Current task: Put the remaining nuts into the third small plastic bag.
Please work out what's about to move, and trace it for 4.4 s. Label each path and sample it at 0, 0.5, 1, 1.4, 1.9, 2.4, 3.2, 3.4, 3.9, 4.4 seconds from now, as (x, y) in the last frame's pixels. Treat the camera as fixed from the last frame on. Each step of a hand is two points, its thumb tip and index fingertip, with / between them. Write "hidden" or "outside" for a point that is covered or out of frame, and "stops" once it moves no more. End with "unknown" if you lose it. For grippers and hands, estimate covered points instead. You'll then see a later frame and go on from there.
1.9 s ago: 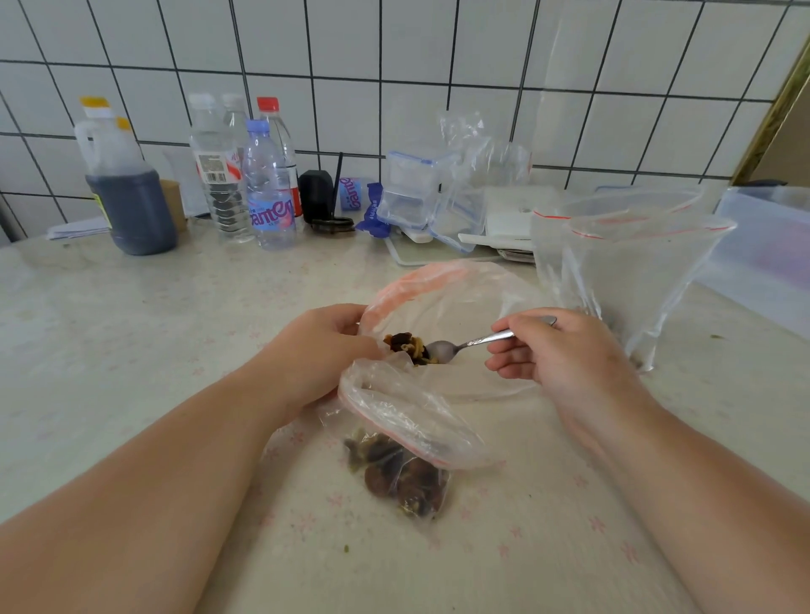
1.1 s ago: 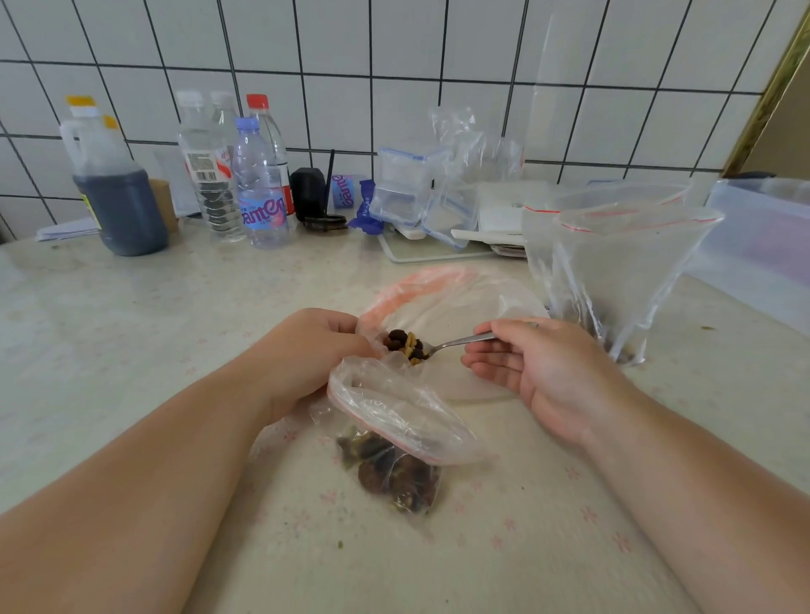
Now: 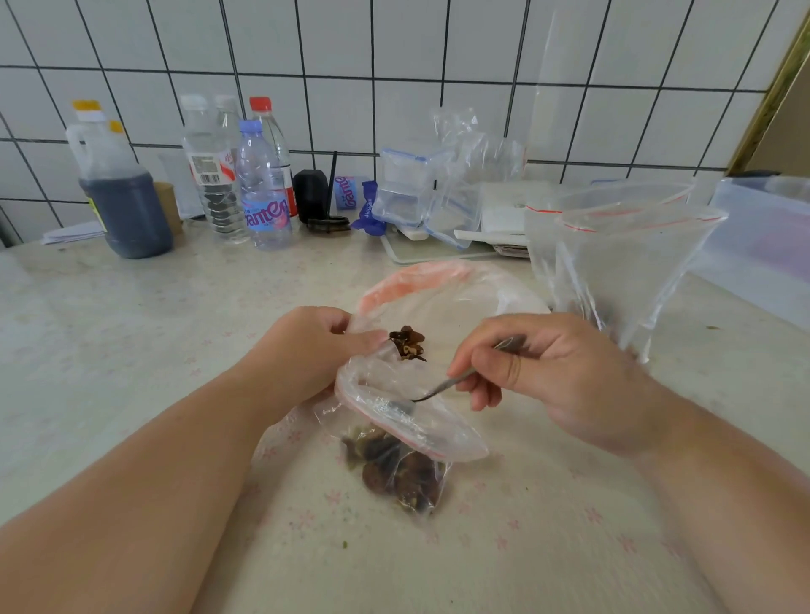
small metal spoon: (453, 381) (490, 335) (471, 336) (466, 340) (474, 331) (466, 347) (478, 326) (477, 332) (495, 340) (473, 335)
loose mixed nuts and dried fruit: (406, 343) (406, 343) (405, 342) (406, 344) (411, 343) (409, 360) (410, 343) stops
left hand: (387, 333)/(372, 349) (380, 333)/(369, 346) (385, 331)/(370, 342) (385, 338)/(374, 363) (384, 334)/(377, 359) (377, 331)/(356, 365) (380, 339)/(381, 359) (378, 338)/(379, 358) (379, 339)/(379, 360) (382, 337)/(384, 355)
right hand: (472, 349)/(455, 368) (522, 315)/(505, 323) (496, 324)/(481, 325) (490, 327)/(473, 330) (507, 321)/(491, 323) (504, 314)/(489, 330) (503, 310)/(485, 320) (503, 317)/(481, 323) (531, 321)/(509, 327) (513, 324)/(498, 326)

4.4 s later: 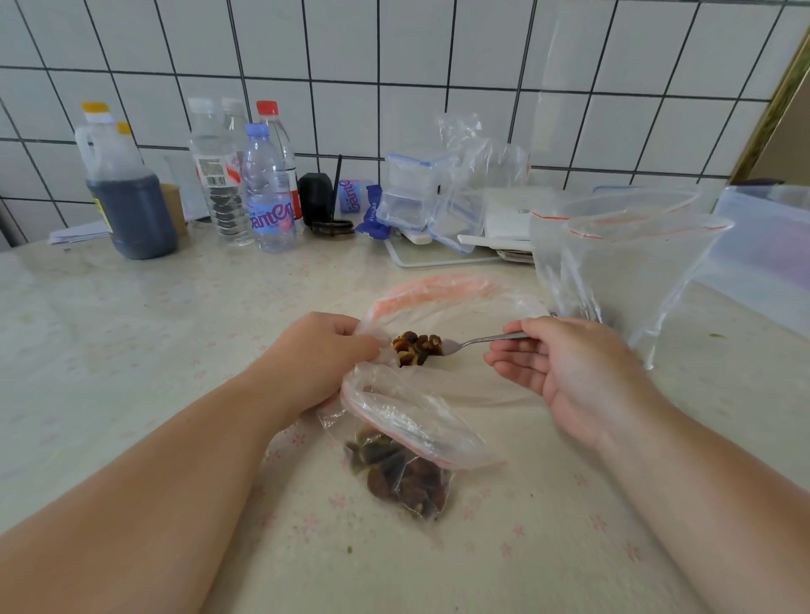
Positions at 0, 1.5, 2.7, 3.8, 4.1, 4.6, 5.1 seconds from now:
small metal spoon: (477, 341) (480, 338) (469, 344) (462, 363) (494, 330) (457, 342) (466, 350)
left hand: (387, 341)/(388, 359) (380, 347)/(386, 364) (390, 341)/(393, 360) (379, 348)/(374, 372) (398, 349)/(395, 359) (395, 343)/(390, 360) (397, 344)/(396, 357)
right hand: (517, 330)/(502, 332) (506, 320)/(485, 330) (504, 334)/(487, 336) (501, 318)/(480, 343) (528, 312)/(507, 322) (481, 329)/(462, 334) (496, 337)/(476, 343)

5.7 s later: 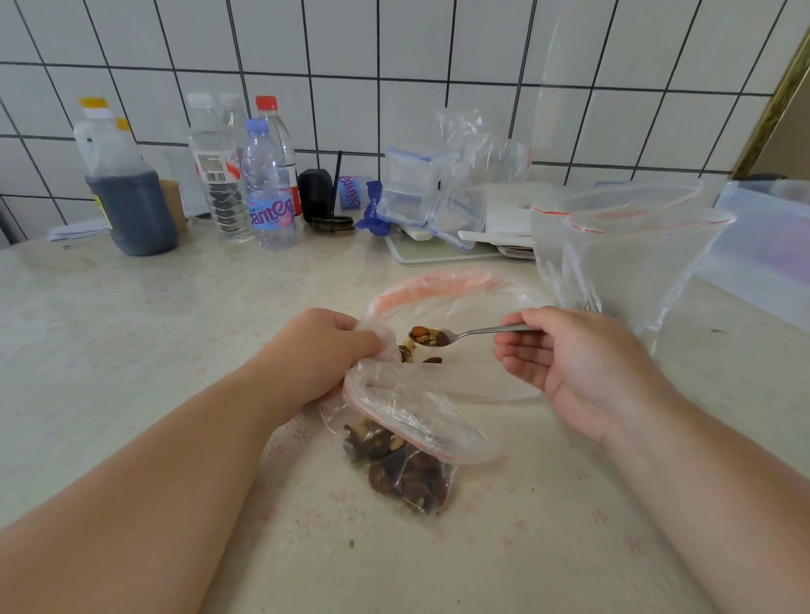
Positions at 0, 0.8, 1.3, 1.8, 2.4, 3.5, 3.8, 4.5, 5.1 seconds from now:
small metal spoon: (481, 330) (474, 350) (487, 348) (487, 342) (475, 345) (475, 357) (454, 383) (482, 335) (457, 350)
loose mixed nuts and dried fruit: (427, 338) (405, 347) (405, 347) (405, 347) (402, 351) (414, 376) (405, 352) stops
left hand: (386, 344)/(384, 363) (381, 327)/(371, 361) (373, 329)/(371, 345) (378, 362)/(379, 340) (379, 360)/(378, 340) (382, 356)/(380, 335) (379, 355)/(378, 339) (380, 355)/(383, 340) (382, 361)/(387, 341)
right hand: (517, 319)/(500, 324) (520, 302)/(493, 334) (511, 307)/(497, 335) (503, 319)/(488, 332) (499, 333)/(478, 337) (509, 320)/(496, 342) (472, 363)/(457, 374) (507, 321)/(487, 330) (482, 340)/(464, 344)

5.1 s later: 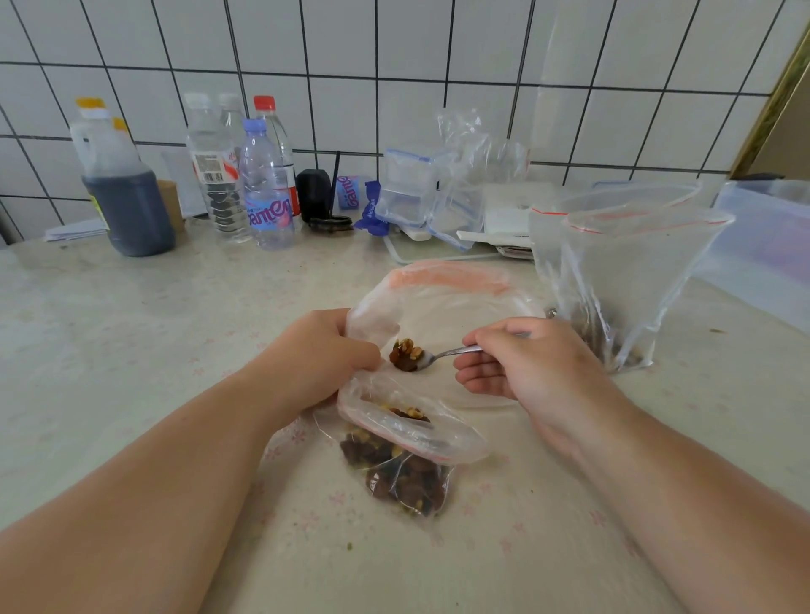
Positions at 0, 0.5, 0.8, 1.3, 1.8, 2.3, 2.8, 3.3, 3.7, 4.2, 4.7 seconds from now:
small metal spoon: (456, 351) (470, 338) (470, 360) (463, 352) (479, 342) (450, 350) (468, 335) (457, 373) (470, 352) (453, 352) (454, 350)
loose mixed nuts and dried fruit: (406, 354) (416, 346) (415, 391) (410, 349) (410, 349) (399, 356) (410, 338) (406, 410) hidden hidden hidden
right hand: (480, 341)/(462, 345) (504, 324)/(487, 329) (506, 326)/(491, 345) (496, 321)/(476, 341) (507, 331)/(484, 337) (474, 340)/(457, 344) (503, 325)/(486, 329) (489, 341)/(471, 364) (504, 338)/(481, 346) (485, 341)/(461, 347) (488, 343)/(467, 344)

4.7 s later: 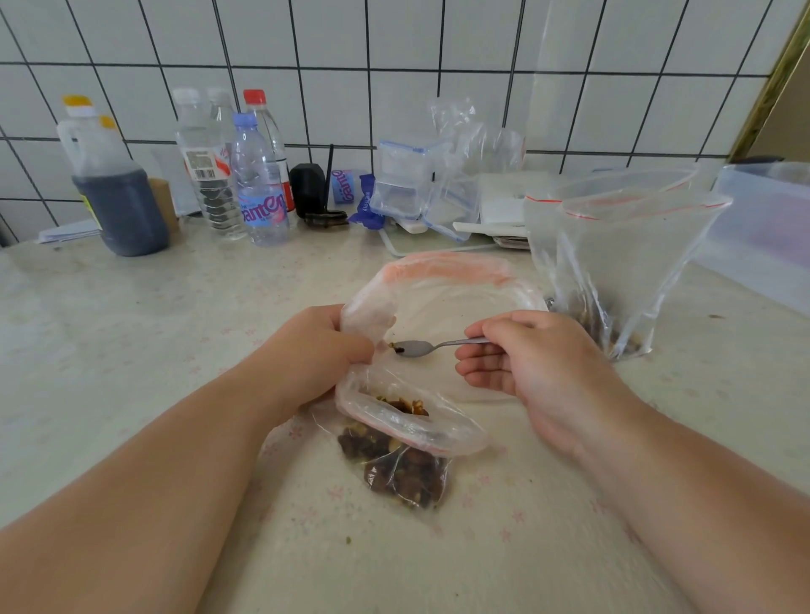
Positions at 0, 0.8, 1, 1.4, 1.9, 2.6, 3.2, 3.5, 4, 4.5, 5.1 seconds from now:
small metal spoon: (451, 342) (456, 347) (475, 325) (458, 344) (453, 348) (461, 368) (476, 308) (463, 325) (464, 330) (464, 330) hidden
small clear zip bag of nuts: (404, 434) (404, 434) (404, 434) (404, 434) (404, 434) (404, 434) (404, 434) (404, 434) (404, 434) (412, 418) (460, 373)
large clear plastic bag with orange rim: (443, 322) (445, 321) (443, 321) (443, 321) (444, 322) (438, 316) (438, 307) (431, 307) (438, 297) stops
left hand: (370, 359)/(390, 336) (366, 361)/(399, 339) (368, 362)/(393, 337) (368, 360)/(391, 330) (376, 360)/(390, 338) (377, 347)/(381, 336) (359, 301)/(358, 320) (355, 299)/(354, 333) (351, 300)/(331, 355) (373, 351)/(380, 379) (422, 356)/(402, 354)
right hand: (485, 333)/(464, 336) (486, 335)/(465, 338) (511, 316)/(489, 319) (493, 334)/(468, 339) (487, 337)/(469, 341) (500, 353)/(486, 357) (494, 318)/(473, 310) (493, 335)/(467, 317) (466, 356)/(476, 371) (457, 403)/(447, 373) (481, 322)/(483, 356)

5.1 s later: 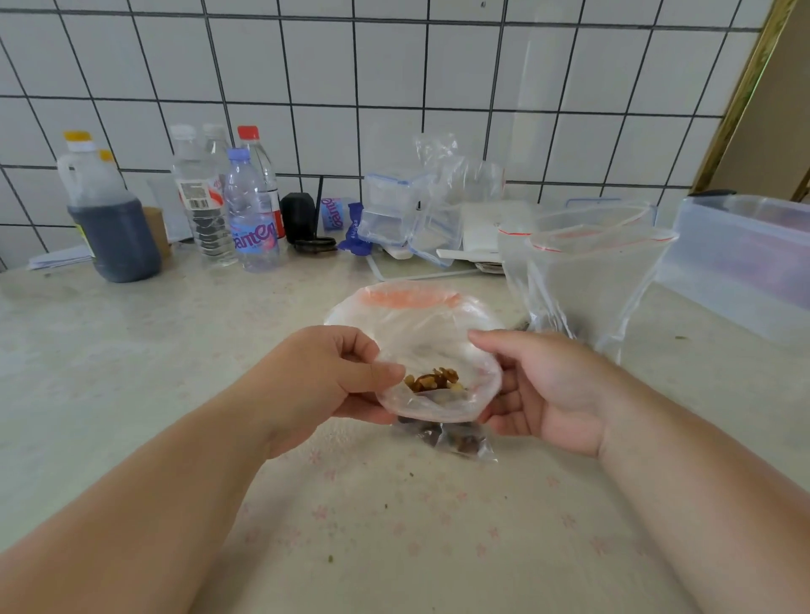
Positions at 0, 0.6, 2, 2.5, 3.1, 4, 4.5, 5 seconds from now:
small clear zip bag of nuts: (439, 395) (433, 403) (437, 387) (434, 395) (439, 397) (439, 379) stops
left hand: (402, 379)/(385, 377) (386, 370)/(395, 381) (400, 372)/(418, 367) (374, 376)/(377, 360) (410, 357)/(422, 369) (403, 360)/(408, 372) (386, 312)/(384, 310) (368, 276)/(371, 283)
right hand: (458, 346)/(460, 378) (472, 381)/(459, 382) (454, 349)/(454, 363) (489, 376)/(487, 374) (455, 360)/(473, 375) (460, 345)/(486, 332) (494, 320)/(503, 317) (510, 295)/(514, 286)

